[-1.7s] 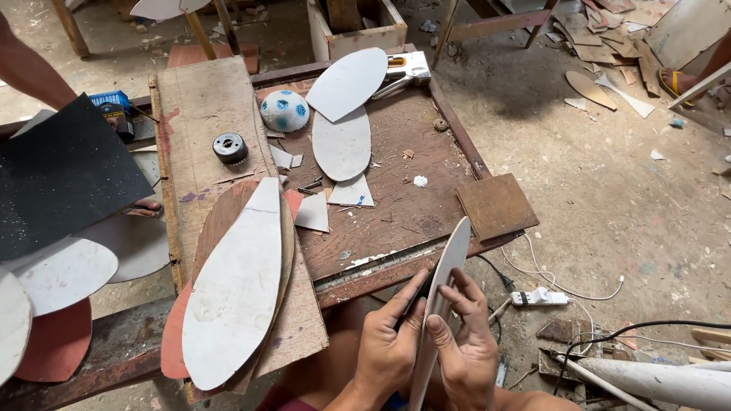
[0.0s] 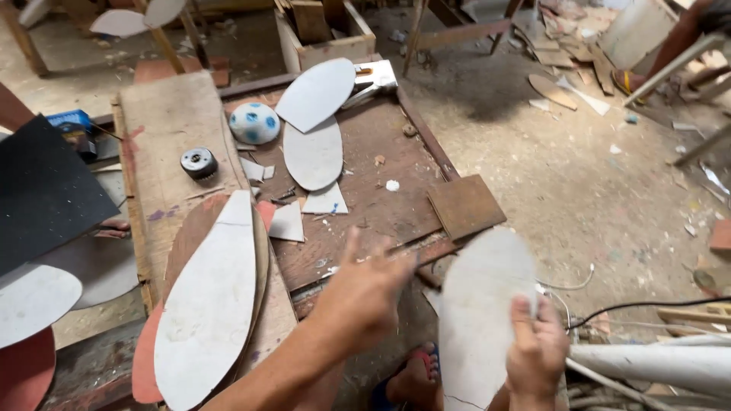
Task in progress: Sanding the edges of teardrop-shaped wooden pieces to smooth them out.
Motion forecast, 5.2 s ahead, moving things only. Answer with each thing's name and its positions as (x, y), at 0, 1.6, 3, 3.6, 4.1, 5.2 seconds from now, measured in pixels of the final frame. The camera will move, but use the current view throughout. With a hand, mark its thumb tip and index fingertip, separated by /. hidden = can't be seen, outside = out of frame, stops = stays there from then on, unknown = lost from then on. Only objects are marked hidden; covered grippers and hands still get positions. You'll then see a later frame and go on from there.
folded black sandpaper: (405, 299) (206, 357) (199, 317) (409, 177) (462, 222) (375, 165)
long white teardrop wooden piece: (485, 320) (214, 278) stops
short off-white teardrop wooden piece: (313, 153) (313, 153) (389, 212) (437, 241) (417, 221) (427, 232)
left hand: (391, 290)/(423, 252) (179, 365)/(197, 351) (213, 326)/(187, 326) (399, 220)/(416, 179) (441, 244)/(461, 229) (356, 194)/(375, 164)
right hand: (517, 299)/(513, 290) (309, 164)/(338, 151) (414, 222)/(423, 213) (447, 254)/(453, 243) (448, 254)/(449, 231) (446, 247)/(451, 242)

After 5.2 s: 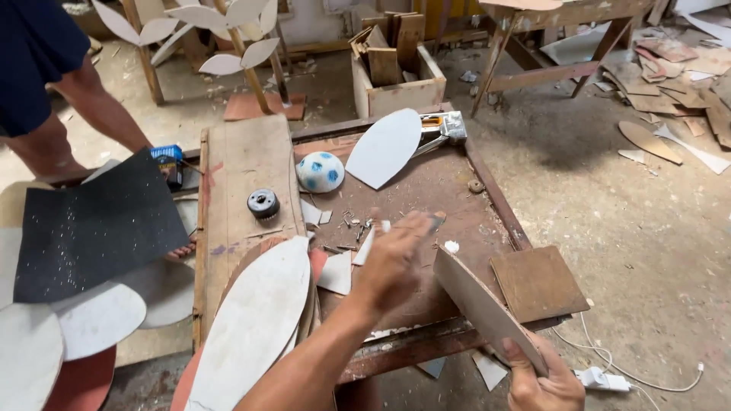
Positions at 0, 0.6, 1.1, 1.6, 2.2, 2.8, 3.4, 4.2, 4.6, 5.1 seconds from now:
folded black sandpaper: (433, 224) (449, 233) (448, 235) (478, 288) (471, 316) (508, 311) (426, 241) (473, 257) (468, 270) (472, 270)
short off-white teardrop wooden piece: (485, 306) (483, 303) (487, 305) (480, 357) (492, 375) (539, 365) (534, 359) (490, 318) (485, 316) (485, 312)
left hand: (408, 253)/(433, 223) (438, 276)/(464, 249) (437, 249)/(453, 224) (448, 309)/(480, 279) (446, 349)/(477, 319) (434, 343)/(500, 324) (412, 279)/(433, 238) (441, 288)/(487, 251) (439, 302)/(474, 261) (444, 292)/(478, 259)
right hand: (508, 332)/(514, 324) (510, 336)/(514, 323) (515, 332)/(519, 328) (496, 363)/(493, 338) (522, 359)/(524, 347) (567, 355)/(566, 342) (568, 354)/(572, 342) (510, 338)/(514, 333) (500, 336)/(501, 339) (501, 331)/(501, 336)

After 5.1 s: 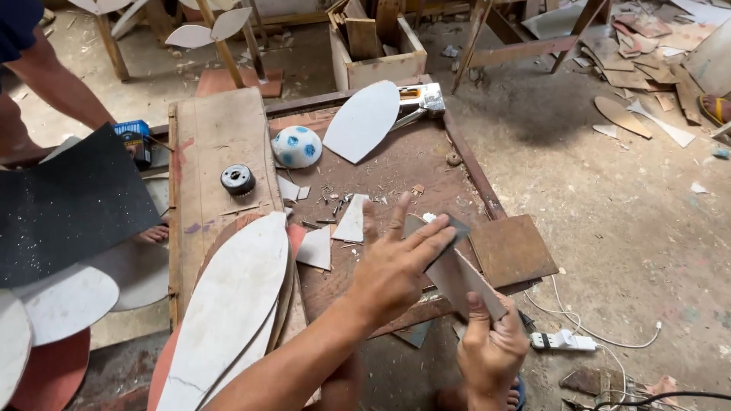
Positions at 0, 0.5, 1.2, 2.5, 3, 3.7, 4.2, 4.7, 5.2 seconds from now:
folded black sandpaper: (448, 236) (470, 251) (502, 272) (455, 232) (447, 228) (473, 244) (560, 376) (411, 211) (471, 273)
short off-white teardrop wooden piece: (460, 277) (452, 262) (449, 262) (465, 282) (465, 282) (471, 287) (459, 270) (473, 286) (440, 343)
left hand: (421, 259)/(453, 226) (470, 300)/(493, 265) (454, 310)/(502, 284) (415, 261)/(459, 229) (425, 262)/(457, 236) (445, 274)/(486, 249) (495, 395)/(540, 356) (403, 250)/(421, 212) (417, 286)/(480, 263)
right hand: (476, 295)/(476, 301) (488, 308)/(491, 300) (483, 315)/(495, 275) (479, 300)/(489, 291) (480, 298)/(490, 288) (479, 297)/(485, 284) (484, 307)/(495, 275) (500, 312)/(512, 293) (490, 346)/(480, 307)

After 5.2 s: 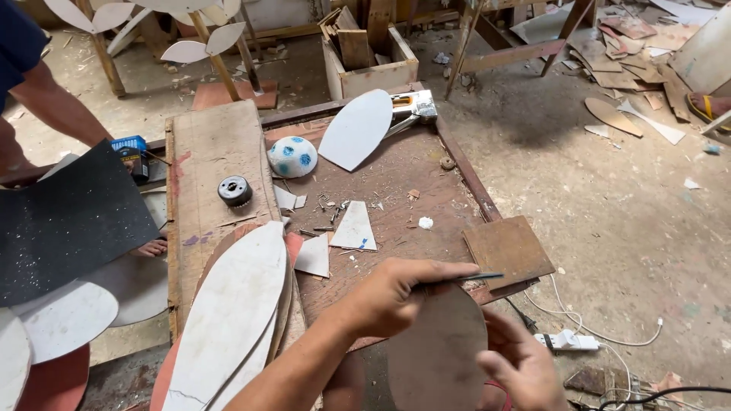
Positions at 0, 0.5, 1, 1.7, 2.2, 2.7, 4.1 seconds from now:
folded black sandpaper: (466, 277) (406, 251) (477, 270) (463, 277) (478, 275) (448, 294) (474, 356)
short off-white teardrop wooden piece: (439, 348) (483, 309) (504, 315) (499, 315) (499, 317) (491, 318) (531, 370)
left hand: (413, 292)/(474, 267) (399, 265)/(414, 235) (455, 322)/(480, 282) (441, 306)/(461, 263) (446, 311)/(480, 269) (428, 313)/(458, 270) outside/(480, 367)
right hand: (488, 350)/(477, 311) (492, 313)/(495, 310) (508, 324)/(503, 303) (501, 323)/(503, 306) (502, 323)/(499, 304) (499, 325)/(502, 313) (560, 380)/(556, 339)

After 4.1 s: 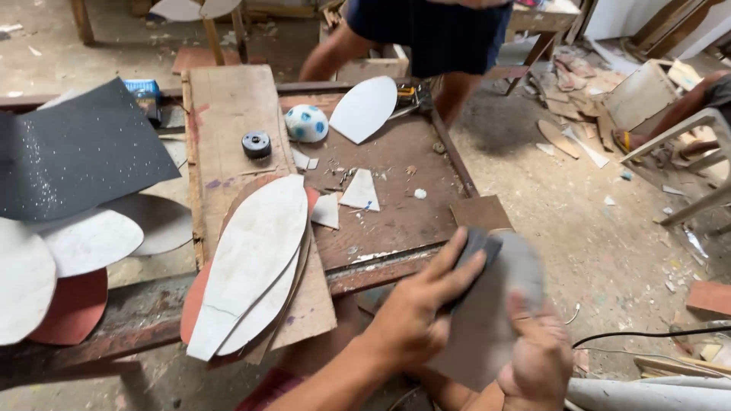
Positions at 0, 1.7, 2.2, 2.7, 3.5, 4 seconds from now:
folded black sandpaper: (473, 260) (514, 356) outside (331, 403) (293, 287) (199, 247)
short off-white teardrop wooden piece: (491, 308) outside hidden hidden (277, 247) (277, 247)
short white teardrop wooden piece: (363, 108) (363, 108) (363, 108) (363, 108) (357, 109) (426, 136)
left hand: (440, 320)/(478, 264) (454, 341)/(509, 324) outside outside/(326, 389) (248, 282)/(244, 270) (194, 256)/(200, 241)
right hand: (521, 293)/(518, 270) outside/(498, 399) unknown

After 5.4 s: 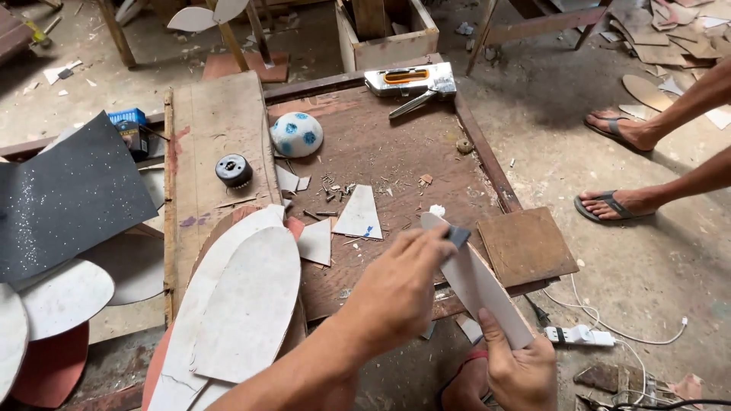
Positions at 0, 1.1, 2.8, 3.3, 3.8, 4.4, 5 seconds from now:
folded black sandpaper: (455, 237) (473, 243) (446, 219) (455, 296) (495, 262) (404, 216) (417, 238)
short white teardrop wooden piece: (477, 283) (474, 294) (476, 289) (483, 285) (461, 314) (472, 301) (496, 291)
left hand: (421, 275)/(452, 239) (441, 289)/(474, 248) (420, 254)/(450, 222) (448, 328)/(471, 280) (462, 318)/(506, 280) (380, 251)/(414, 207) (404, 291)/(416, 212)
right hand: (484, 314)/(487, 309) (482, 318)/(488, 295) (485, 317)/(488, 314) (489, 318)/(489, 331) (472, 357)/(469, 330) (491, 340)/(496, 336) (509, 323)/(532, 288)

